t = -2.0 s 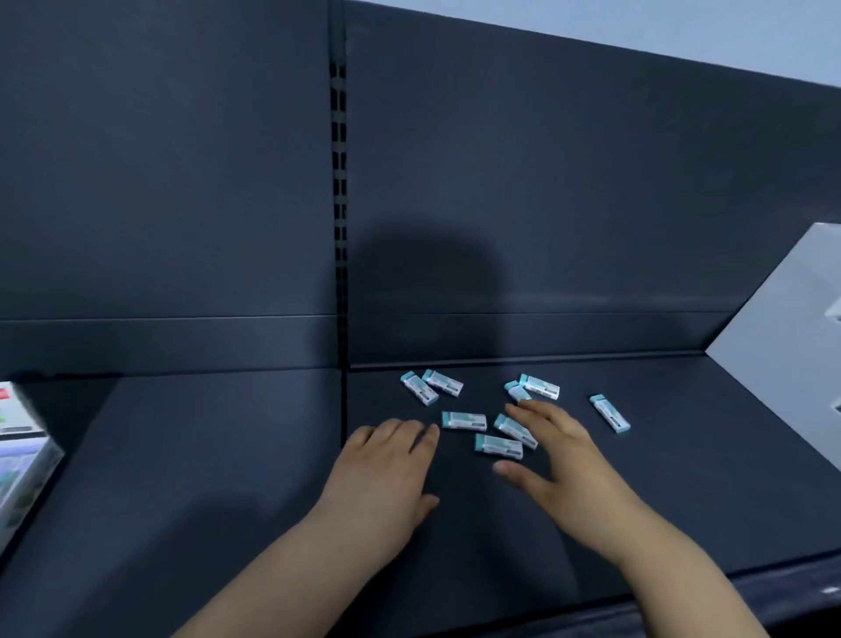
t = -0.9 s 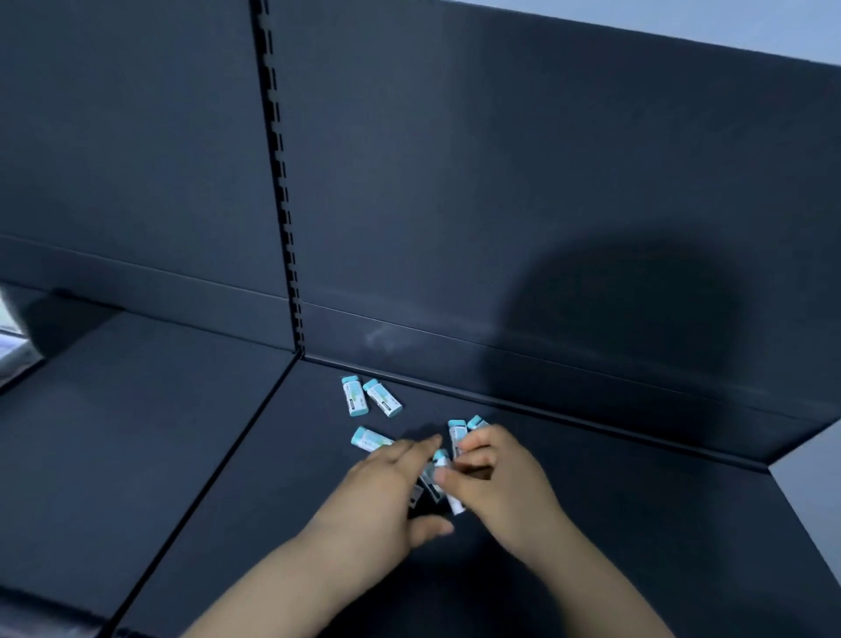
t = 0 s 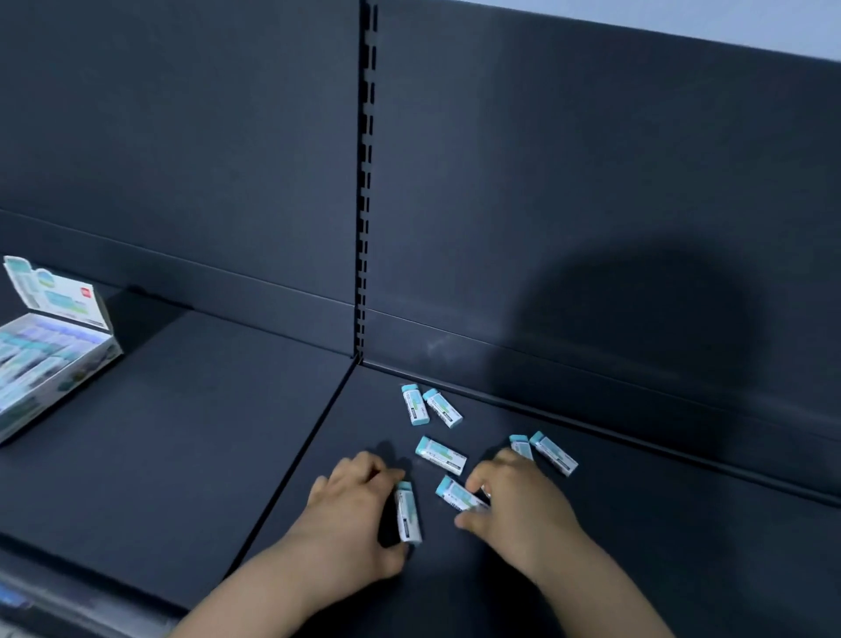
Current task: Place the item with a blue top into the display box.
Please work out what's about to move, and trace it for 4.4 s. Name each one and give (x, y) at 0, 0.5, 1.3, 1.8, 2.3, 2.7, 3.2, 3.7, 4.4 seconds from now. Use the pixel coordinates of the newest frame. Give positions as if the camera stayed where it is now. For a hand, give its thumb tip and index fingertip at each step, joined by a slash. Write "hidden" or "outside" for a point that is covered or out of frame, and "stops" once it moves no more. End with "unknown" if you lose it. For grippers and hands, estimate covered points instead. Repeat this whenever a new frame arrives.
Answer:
white eraser with blue top: (407, 513) (391, 513) (248, 505) (67, 482) outside outside outside hidden hidden
white eraser with blue top: (461, 497) (456, 513) (351, 533) (159, 502) (34, 366) outside (42, 351) hidden hidden
left hand: (420, 536)/(418, 450) (412, 535)/(415, 449) (290, 534)/(334, 446) (113, 545)/(167, 460) outside outside outside/(19, 312) outside (259, 500)/(290, 435)
right hand: (450, 509)/(462, 478) (459, 491)/(465, 485) (313, 557)/(335, 470) (88, 564)/(127, 432) outside/(10, 308) outside outside/(38, 298) outside/(38, 340) (323, 505)/(362, 454)

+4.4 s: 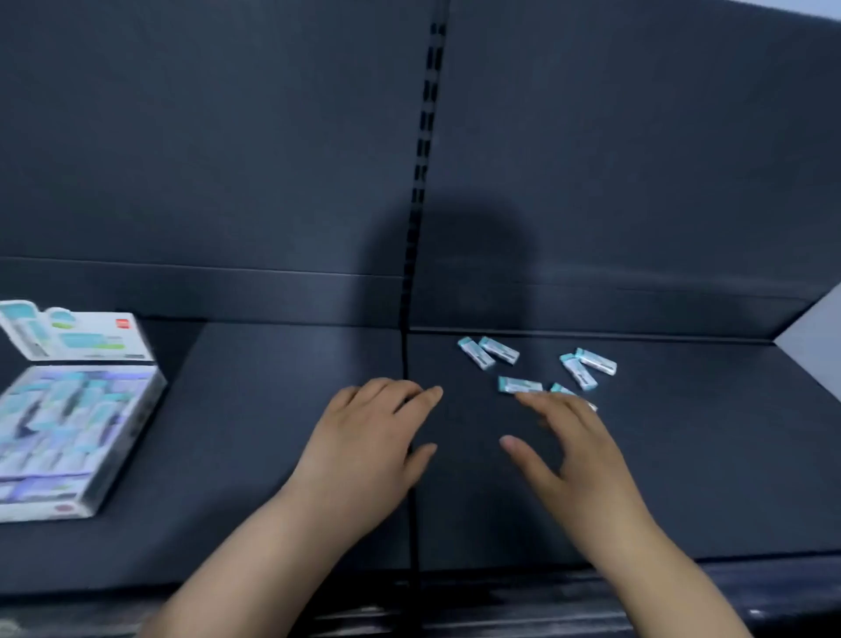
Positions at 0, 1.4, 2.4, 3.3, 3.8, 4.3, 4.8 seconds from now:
white eraser with blue top: (520, 385) (532, 394) (544, 395) (551, 431) (573, 433) (576, 433) (451, 430)
white eraser with blue top: (573, 396) (622, 401) (581, 403) (580, 428) (588, 431) (609, 424) (474, 429)
left hand: (424, 463)/(429, 400) (555, 399)/(530, 369) (551, 406)/(532, 370) (559, 452)/(542, 400) (578, 452)/(563, 397) (591, 460)/(560, 393) (476, 458)/(447, 378)
right hand: (501, 442)/(509, 393) (625, 394)/(622, 393) (584, 422)/(560, 382) (579, 454)/(562, 402) (587, 455)/(572, 400) (602, 452)/(576, 387) (464, 466)/(451, 386)

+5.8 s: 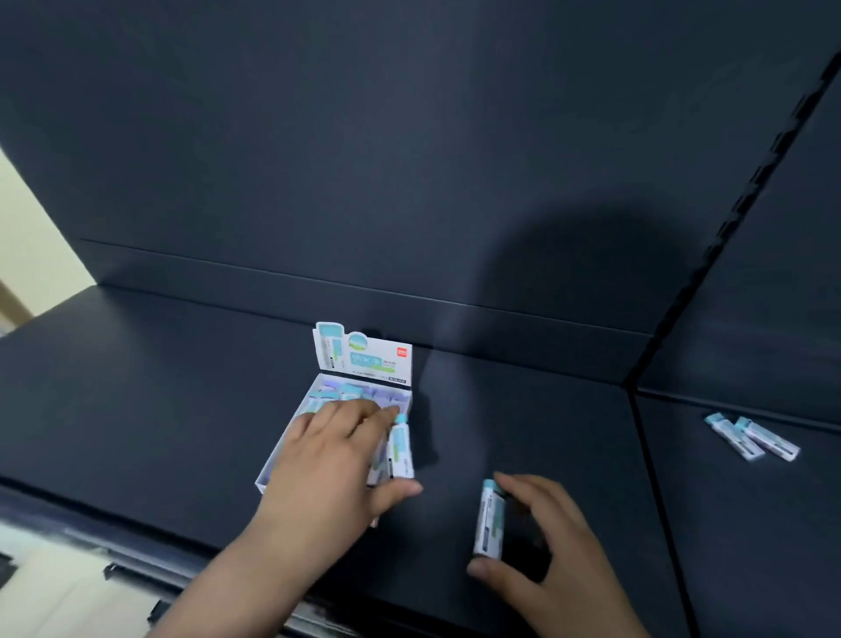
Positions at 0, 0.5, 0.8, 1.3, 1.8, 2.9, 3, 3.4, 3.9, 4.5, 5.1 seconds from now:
white eraser with blue top: (401, 446) (276, 437) (264, 431) (292, 445) (292, 445) hidden hidden hidden hidden hidden hidden
white eraser with blue top: (489, 520) (318, 434) (311, 446) (334, 452) stops
left hand: (422, 485)/(395, 429) (283, 486)/(312, 411) (295, 462)/(319, 379) (337, 452)/(345, 403) (530, 493)/(510, 439) (721, 507)/(718, 430) (740, 496)/(731, 427) outside outside outside outside
right hand: (460, 606)/(486, 465) (299, 458)/(309, 384) (307, 473)/(315, 402) (339, 452)/(362, 394) (537, 482)/(560, 406) (739, 526)/(746, 457) (798, 533)/(803, 470) outside outside outside outside

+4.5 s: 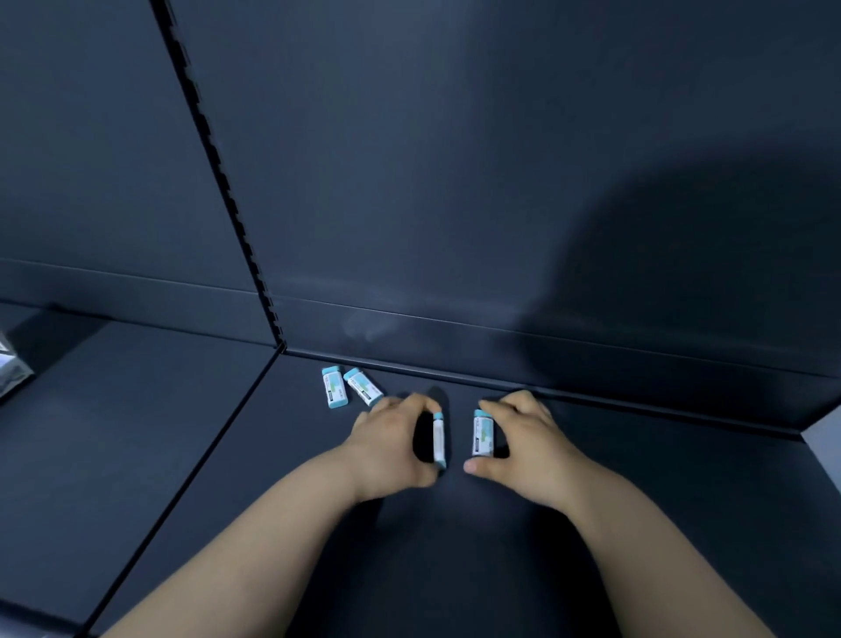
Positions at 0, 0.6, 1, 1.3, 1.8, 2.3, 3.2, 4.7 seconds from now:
white eraser with blue top: (439, 439) (369, 422) (110, 392) outside outside outside hidden hidden
white eraser with blue top: (482, 434) (410, 417) (147, 394) outside outside outside hidden hidden
white eraser with blue top: (334, 385) (334, 385) (334, 385) (334, 385) (334, 385) (334, 385) (334, 385) (335, 413)
white eraser with blue top: (363, 385) (363, 385) (363, 385) (363, 385) (363, 385) (363, 385) (363, 385) (371, 406)
left hand: (443, 467)/(446, 408) (385, 445)/(394, 367) (117, 414)/(132, 339) outside outside outside outside (320, 424)/(338, 362)
right hand: (460, 455)/(476, 389) (382, 454)/(398, 382) (100, 432)/(149, 356) outside/(1, 364) outside outside outside (370, 388)/(388, 369)

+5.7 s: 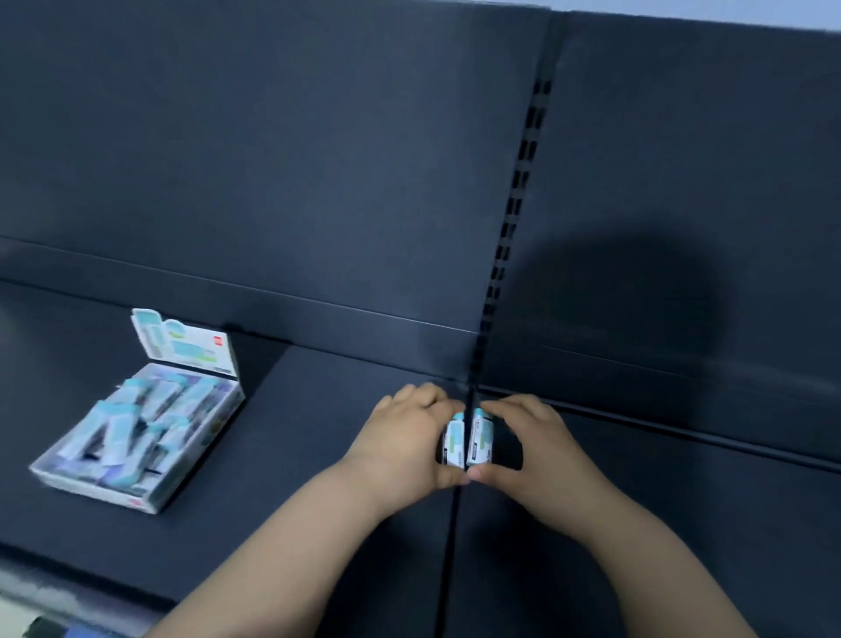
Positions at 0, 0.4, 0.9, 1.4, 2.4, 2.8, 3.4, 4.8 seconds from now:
white eraser with blue top: (455, 441) (282, 464) (173, 456) (181, 463) (181, 463) (181, 463) hidden hidden
white eraser with blue top: (481, 437) (202, 446) (127, 436) (127, 447) (65, 424) (65, 424) hidden hidden
left hand: (482, 467)/(475, 392) (197, 490)/(250, 421) (56, 480)/(114, 409) (45, 431)/(86, 398) (51, 420)/(121, 374) (52, 434)/(123, 398) (27, 417)/(104, 400) (68, 463)/(138, 411)
right hand: (463, 468)/(471, 394) (184, 479)/(223, 398) (107, 467)/(150, 387) (107, 476)/(134, 412) (68, 414)/(126, 377) (44, 420)/(114, 388) (42, 365)/(135, 375) (118, 377)/(180, 420)

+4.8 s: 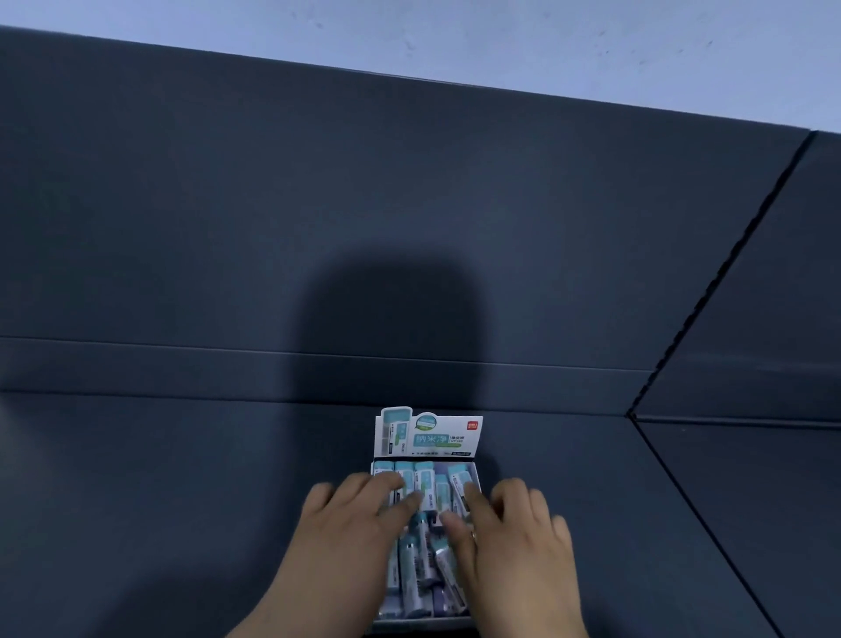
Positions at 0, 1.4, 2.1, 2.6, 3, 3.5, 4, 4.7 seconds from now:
left hand: (368, 601)/(424, 520) (370, 578)/(424, 512) (441, 527)/(429, 536) (431, 523)/(432, 519) (434, 536)/(434, 538) (407, 518)/(410, 501) (403, 572)/(406, 496) (381, 579)/(395, 522)
right hand: (454, 489)/(465, 517) (440, 569)/(440, 540) (455, 513)/(470, 540) (447, 509)/(447, 517) (449, 507)/(445, 508) (496, 512)/(482, 493) (471, 590)/(455, 540) (438, 598)/(447, 559)

